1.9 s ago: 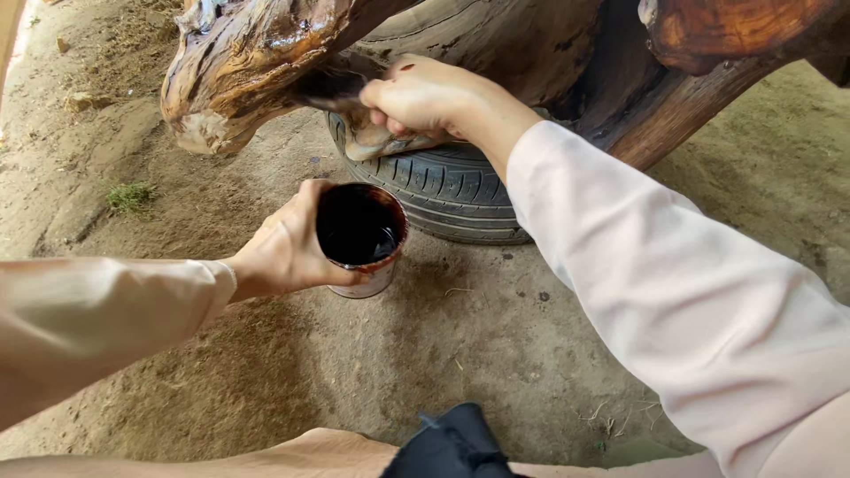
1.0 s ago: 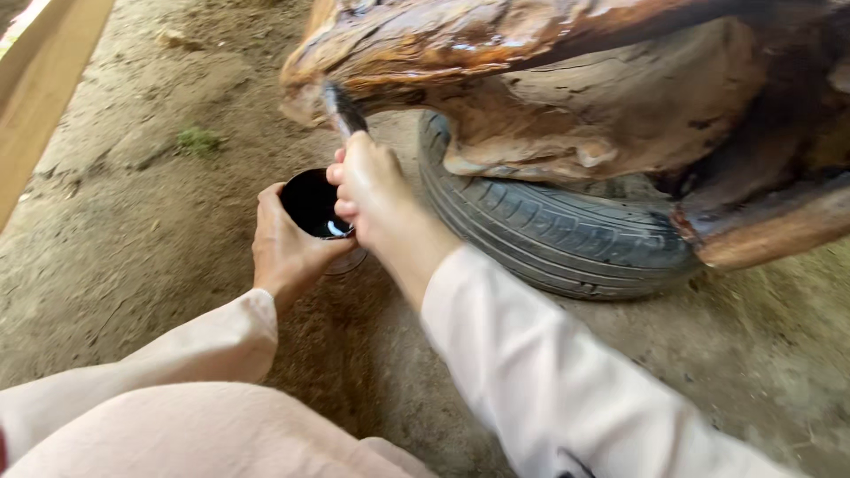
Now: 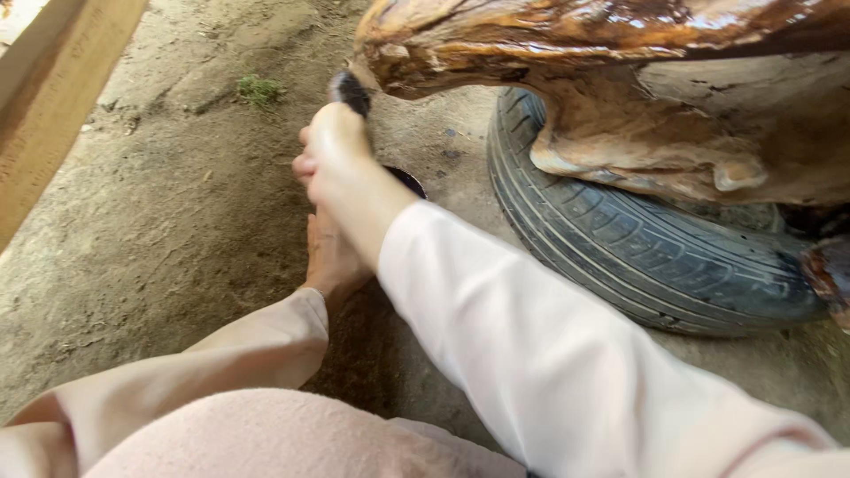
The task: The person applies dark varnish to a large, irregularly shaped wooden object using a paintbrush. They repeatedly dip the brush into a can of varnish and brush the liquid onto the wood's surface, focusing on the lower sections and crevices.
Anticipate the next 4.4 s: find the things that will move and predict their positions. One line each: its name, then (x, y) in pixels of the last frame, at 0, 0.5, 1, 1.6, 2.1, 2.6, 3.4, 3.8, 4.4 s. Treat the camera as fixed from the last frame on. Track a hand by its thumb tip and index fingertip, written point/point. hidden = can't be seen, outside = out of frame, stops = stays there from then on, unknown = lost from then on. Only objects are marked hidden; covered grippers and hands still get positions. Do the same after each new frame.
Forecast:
paintbrush: (349, 96) (366, 97) (341, 106) (395, 71) (410, 79) (456, 87) (406, 126) (388, 112) (421, 130)
red and white varnish can: (406, 185) (403, 189) (395, 197) hidden hidden hidden (436, 231) (383, 254) (376, 231)
left hand: (392, 230)/(346, 187) (391, 235)/(339, 184) (407, 242)/(350, 181) (387, 232)/(353, 188) (401, 243)/(375, 205) (409, 246)/(384, 213) (427, 270)/(387, 218) (421, 267)/(377, 202) (425, 266)/(373, 198)
right hand: (333, 127)/(322, 122) (343, 121)/(329, 121) (340, 127)/(324, 140) (376, 102)/(361, 108) (401, 105)/(386, 114) (434, 115)/(415, 121) (402, 147)/(387, 155) (385, 136)/(375, 142) (409, 157)/(398, 167)

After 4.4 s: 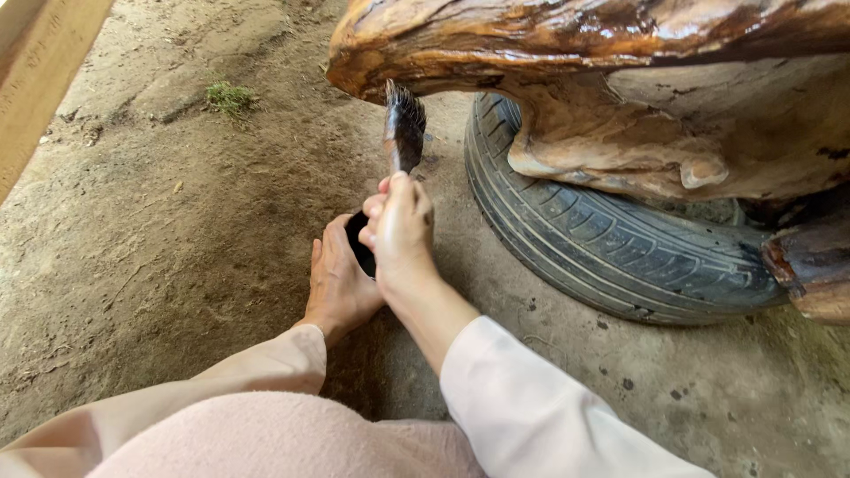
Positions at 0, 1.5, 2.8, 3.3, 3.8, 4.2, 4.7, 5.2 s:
paintbrush: (402, 143) hidden hidden hidden outside (567, 136) (556, 166) (477, 182)
red and white varnish can: (361, 244) (391, 253) (438, 241) (428, 238) (400, 264) (393, 285) (393, 287) (401, 290)
left hand: (412, 277)/(356, 212) (414, 283)/(363, 214) (459, 278)/(408, 197) (447, 275)/(396, 190) (419, 301)/(369, 223) (409, 320)/(360, 242) (415, 325)/(358, 246) (425, 330)/(366, 252)
right hand: (391, 170)/(381, 180) outside unknown

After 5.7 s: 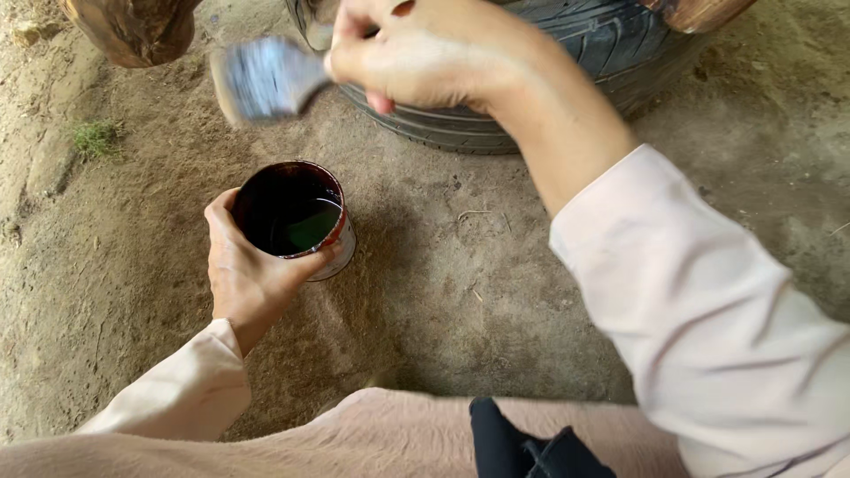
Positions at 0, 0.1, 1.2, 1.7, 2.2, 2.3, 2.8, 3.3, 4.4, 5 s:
paintbrush: (292, 74) (305, 123) (316, 104) hidden hidden hidden (218, 34) hidden hidden hidden
red and white varnish can: (295, 218) (299, 217) (293, 133) (267, 86) (242, 99) (243, 105) (240, 123) (253, 138) (282, 138) (266, 118)
left hand: (333, 246)/(240, 191) (339, 245)/(247, 187) (336, 157)/(227, 100) (303, 116)/(183, 43) (282, 117)/(172, 59) (286, 113)/(171, 60) (279, 136)/(170, 92) (288, 161)/(186, 112) (322, 176)/(224, 103) (309, 142)/(220, 68)
right hand: (336, 64)/(350, 81) (351, 91)/(360, 100) (345, 98)/(370, 118) unknown

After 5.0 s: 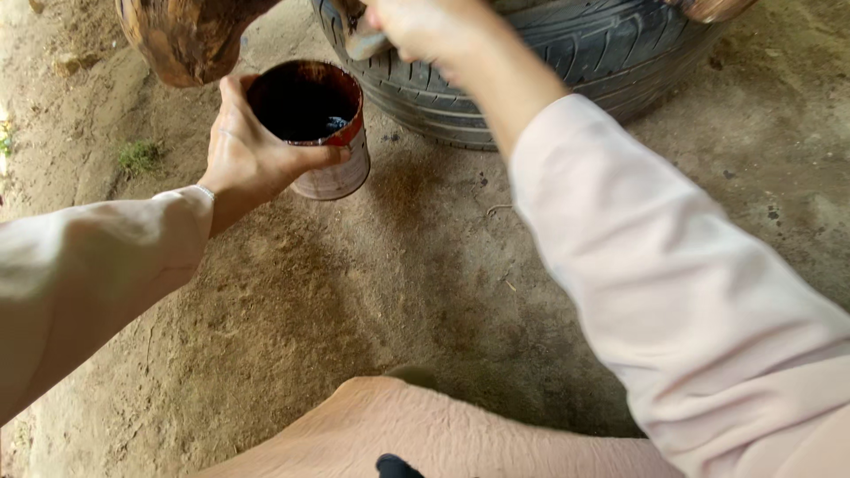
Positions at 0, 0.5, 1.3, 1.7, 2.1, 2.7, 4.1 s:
paintbrush: hidden (307, 27) (235, 70) (228, 95) (258, 65) (221, 83) (295, 43)
red and white varnish can: (312, 123) (302, 143) (293, 192) (290, 208) (296, 233) (297, 238) (295, 218)
left hand: (353, 143)/(270, 81) (334, 176)/(246, 108) (326, 224)/(251, 161) (325, 231)/(256, 176) (328, 252)/(263, 176) (328, 257)/(260, 176) (319, 253)/(250, 185)
right hand: (367, 6)/(368, 23) (339, 14)/(344, 49) (259, 77)/(263, 93) (266, 115)/(269, 112) (271, 111)/(283, 111) (244, 110)/(255, 109) (326, 57)/(324, 77)

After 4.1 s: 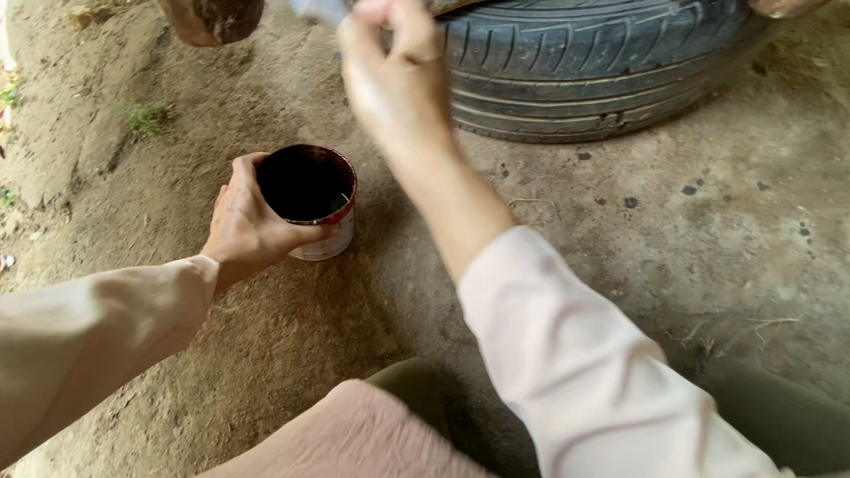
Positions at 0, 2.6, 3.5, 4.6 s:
paintbrush: (327, 9) hidden hidden outside
red and white varnish can: (308, 198) (333, 182) (337, 149) (353, 150)
left hand: (330, 236)/(264, 159) (354, 226)/(288, 140) (372, 186)/(298, 113) (375, 201)/(302, 102)
right hand: (359, 28)/(354, 50) outside outside/(456, 21) outside

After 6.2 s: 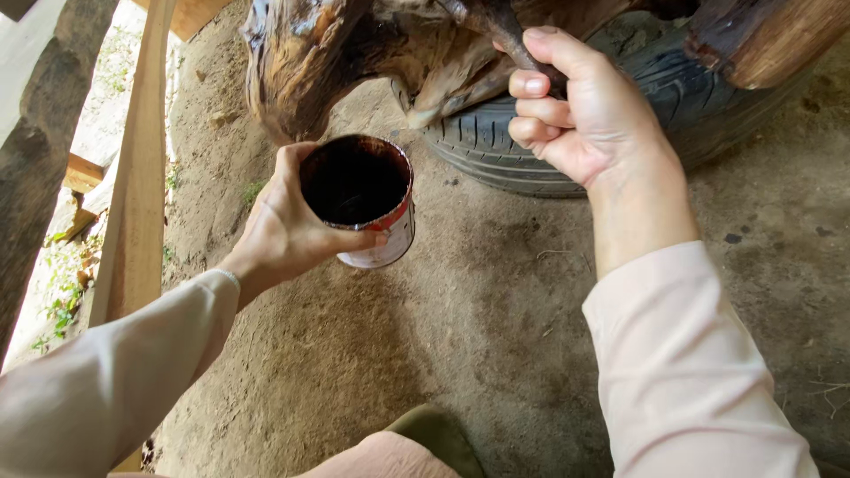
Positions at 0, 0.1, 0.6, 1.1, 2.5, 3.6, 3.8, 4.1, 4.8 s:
paintbrush: (502, 27) (449, 35) (471, 22) (422, 69) (466, 73) (554, 48) (405, 114) (402, 59) (370, 105)
red and white varnish can: (360, 197) (358, 195) (352, 176) (341, 176) (335, 191) (336, 189) (342, 189) (337, 214) (341, 238)
left hand: (373, 248)/(315, 151) (374, 245)/(315, 148) (372, 220)/(313, 136) (360, 222)/(298, 136) (351, 235)/(295, 152) (348, 235)/(289, 148) (355, 235)/(296, 145) (351, 257)/(296, 169) (346, 282)/(307, 197)
right hand: (522, 35)/(528, 49) (488, 68)/(498, 83) (499, 50)/(506, 55) (458, 100)/(471, 107) (479, 114)/(469, 123) (563, 48)/(564, 57) (453, 146)/(454, 158) (425, 91)/(425, 96) (403, 137)/(406, 124)

